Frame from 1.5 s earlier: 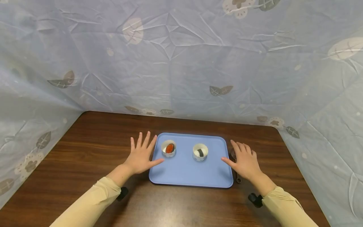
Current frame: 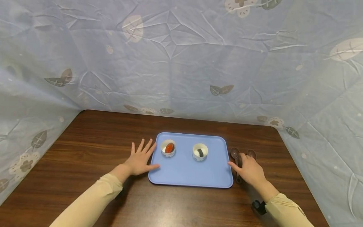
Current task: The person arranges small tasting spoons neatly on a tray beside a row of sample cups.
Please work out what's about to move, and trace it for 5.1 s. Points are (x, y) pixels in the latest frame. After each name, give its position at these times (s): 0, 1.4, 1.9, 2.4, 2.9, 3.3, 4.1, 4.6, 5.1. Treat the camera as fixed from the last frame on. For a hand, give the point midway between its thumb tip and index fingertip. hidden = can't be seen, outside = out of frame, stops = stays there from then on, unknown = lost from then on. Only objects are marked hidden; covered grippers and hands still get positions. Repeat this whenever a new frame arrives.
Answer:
brown plastic spoon: (236, 164) (238, 165) (237, 164) (237, 161) (234, 157) (227, 153) (211, 150) (200, 150) (190, 153)
right hand: (227, 157) (229, 165) (228, 163) (228, 159) (225, 156) (219, 152) (204, 150) (193, 151) (184, 154)

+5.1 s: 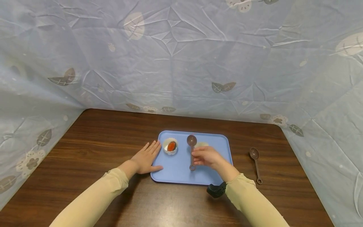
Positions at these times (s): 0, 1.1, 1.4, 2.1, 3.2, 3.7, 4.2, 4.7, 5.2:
brown plastic spoon: (192, 151) (185, 158) (183, 160) stops

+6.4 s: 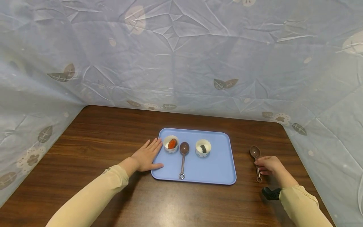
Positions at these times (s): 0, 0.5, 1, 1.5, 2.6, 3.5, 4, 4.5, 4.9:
brown plastic spoon: (257, 163) (254, 162) (252, 159) (250, 157) (236, 155) (223, 154) (219, 157) (217, 159) (216, 160)
right hand: (246, 161) (244, 160) (241, 157) (240, 155) (226, 152) (214, 152) (210, 154) stops

